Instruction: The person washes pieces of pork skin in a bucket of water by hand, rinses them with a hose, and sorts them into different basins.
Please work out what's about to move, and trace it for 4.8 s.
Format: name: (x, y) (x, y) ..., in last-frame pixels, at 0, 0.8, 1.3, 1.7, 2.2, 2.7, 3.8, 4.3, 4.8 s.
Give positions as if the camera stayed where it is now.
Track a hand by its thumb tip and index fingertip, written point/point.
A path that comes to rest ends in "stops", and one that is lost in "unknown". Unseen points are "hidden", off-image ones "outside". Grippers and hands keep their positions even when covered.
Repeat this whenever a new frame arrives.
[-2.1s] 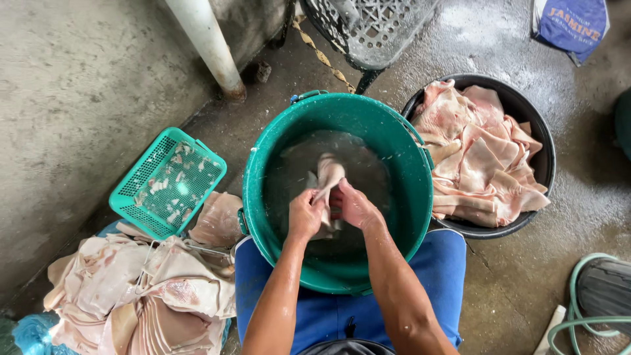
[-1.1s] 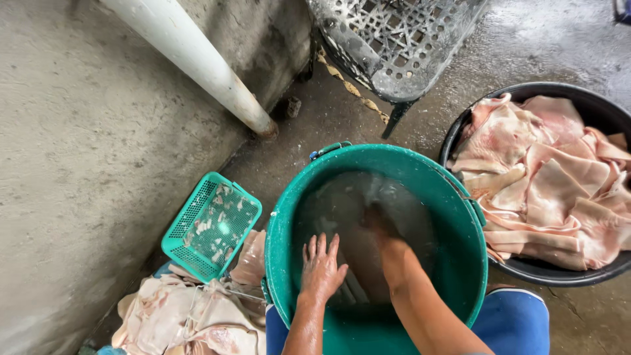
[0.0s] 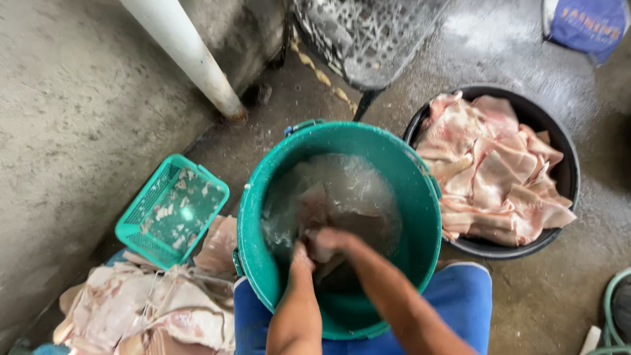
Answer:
large pale pink pork skin sheet: (320, 229) (329, 232) (324, 202) (324, 209) (332, 221) (328, 232) (328, 235) (334, 220) (340, 217)
left hand: (309, 232)/(311, 236) (312, 234)/(312, 231) (314, 220)/(323, 219) (281, 223)/(295, 225) (302, 229)/(304, 227) (305, 219)/(311, 218) (314, 217)/(313, 215) (322, 213)/(320, 212) (331, 238)/(325, 223)
right hand: (313, 237)/(318, 223) (348, 201)/(355, 187) (332, 215)/(332, 195) (334, 179)/(344, 165) (334, 214)/(339, 202) (329, 202)/(336, 194) (325, 223)/(328, 217) (347, 228)/(345, 214) (367, 239)/(368, 217)

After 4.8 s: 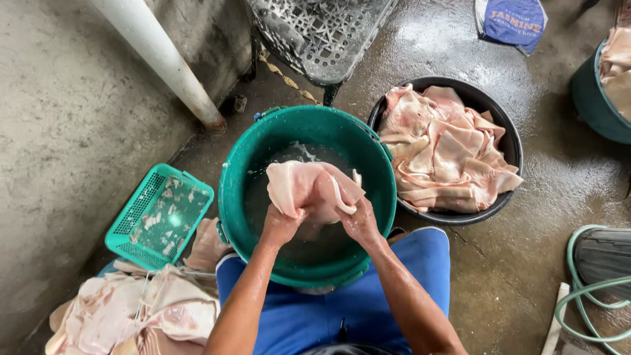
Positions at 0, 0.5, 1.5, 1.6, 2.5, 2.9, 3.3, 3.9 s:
large pale pink pork skin sheet: (313, 189) (304, 225) (302, 229) (302, 229) (302, 228) (302, 227) (302, 228) (338, 188)
left hand: (307, 210)/(300, 198) (290, 242)/(296, 234) (297, 242)/(312, 221) (294, 244)/(312, 220) (295, 245)/(310, 218) (296, 244)/(311, 215) (295, 246)/(309, 218) (337, 195)/(334, 188)
right hand: (336, 204)/(335, 185) (333, 240)/(330, 220) (329, 236)/(327, 217) (330, 236)/(328, 217) (331, 236)/(329, 218) (331, 235)/(329, 217) (331, 237)/(328, 219) (364, 210)/(377, 187)

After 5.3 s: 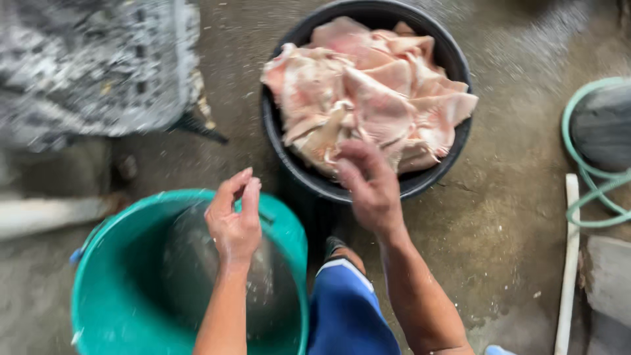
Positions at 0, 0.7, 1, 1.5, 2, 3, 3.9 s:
whitish pork skin piece: hidden (242, 254) (241, 252) (190, 304) (224, 285) (244, 288) (220, 280)
pink pork skin piece: hidden (290, 276) (282, 275) (254, 256) (246, 245) (262, 263) (285, 279)
left hand: (254, 186)/(249, 175) (258, 290)/(253, 291) (245, 283)/(241, 286) (192, 322)/(191, 301) (221, 294)/(223, 292) (229, 288)/(236, 285) (203, 294)/(179, 298)
right hand: (344, 169)/(344, 152) (258, 239)/(272, 216) (260, 268)/(275, 252) (221, 253)/(221, 248) (257, 262)/(256, 258) (277, 257)/(278, 256) (277, 269)/(283, 268)

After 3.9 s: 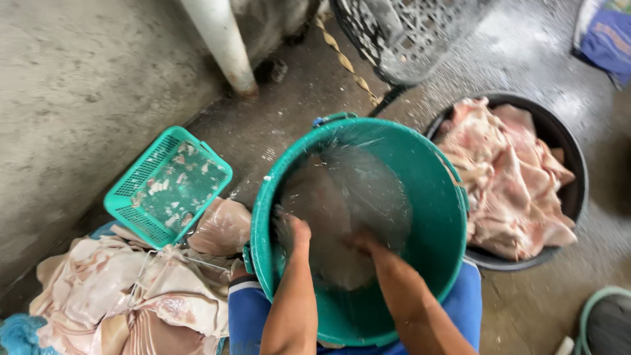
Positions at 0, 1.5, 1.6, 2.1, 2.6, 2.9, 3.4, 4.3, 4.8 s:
whitish pork skin piece: (317, 217) (338, 232) (333, 242) (332, 248) (351, 275) (349, 272) (344, 256) (357, 268) (351, 290)
pink pork skin piece: (345, 254) (355, 263) (354, 266) (379, 251) (381, 269) (380, 269) (371, 278) (383, 286) (386, 260)
left hand: (298, 217)/(277, 207) (343, 254)/(332, 234) (334, 256)/(334, 241) (313, 248)/(324, 239) (372, 292)/(358, 254) (364, 286)/(366, 268) (364, 288)/(356, 260) (361, 289)/(362, 261) (350, 301)/(366, 277)
right hand: (344, 243)/(349, 245) (358, 268)/(356, 252) (358, 265)/(355, 251) (386, 266)/(379, 253) (388, 278)/(382, 265) (394, 281)/(385, 264) (356, 278)/(403, 239) (388, 278)/(390, 243) (391, 244)/(403, 223)

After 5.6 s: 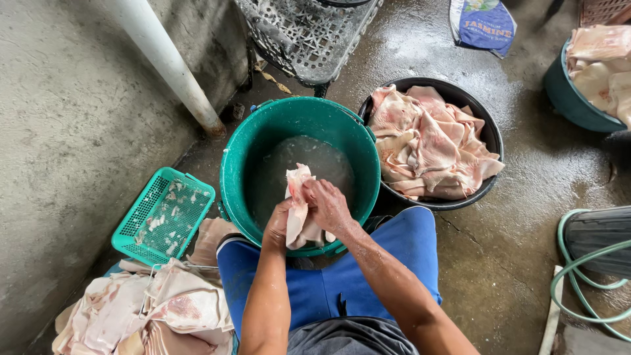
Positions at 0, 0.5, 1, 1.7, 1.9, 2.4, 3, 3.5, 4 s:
whitish pork skin piece: (299, 205) (270, 179) (272, 186) (273, 185) (274, 193) (274, 186) (275, 190) (280, 197) (310, 210)
pink pork skin piece: (315, 225) (351, 180) (314, 191) (303, 196) (314, 198) (314, 194) (317, 203) (324, 191) (329, 198)
left hand: (294, 199)/(308, 192) (272, 177)/(273, 174) (293, 198)/(279, 196) (275, 186)/(297, 189) (303, 202)/(306, 209) (283, 172)/(308, 183) (278, 189)/(290, 188) (286, 197)/(292, 200) (326, 231)/(321, 231)
right hand: (308, 205)/(307, 184) (359, 162)/(355, 144) (324, 176)/(324, 171) (290, 201)/(298, 185) (313, 216)/(313, 218) (315, 180)/(313, 178) (326, 206)/(329, 198) (294, 216)/(298, 213) (325, 200)/(329, 197)

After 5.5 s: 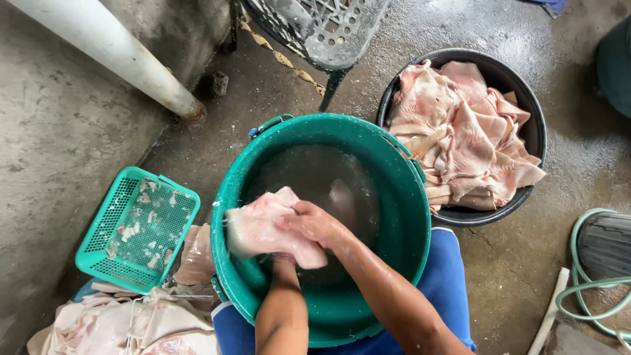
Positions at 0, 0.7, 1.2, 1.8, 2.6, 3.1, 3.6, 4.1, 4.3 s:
whitish pork skin piece: hidden (286, 200) (282, 192) (276, 181) (325, 236) (306, 245) (299, 243) stops
pink pork skin piece: (273, 229) (313, 233) (277, 208) (303, 202) (360, 233) (343, 240) (336, 242) stops
left hand: (269, 213)/(284, 213) (274, 216)/(279, 214) (282, 216)/(290, 216) (282, 191)/(277, 191) (331, 272)/(324, 243) (315, 274)/(311, 255) (308, 268)/(300, 249) stops
right hand: (285, 224)/(286, 218) (325, 245)/(314, 224) (304, 216)/(303, 200) (302, 220)/(302, 210) (350, 247)/(362, 214) (344, 249)/(348, 234) (342, 255)/(345, 237) stops

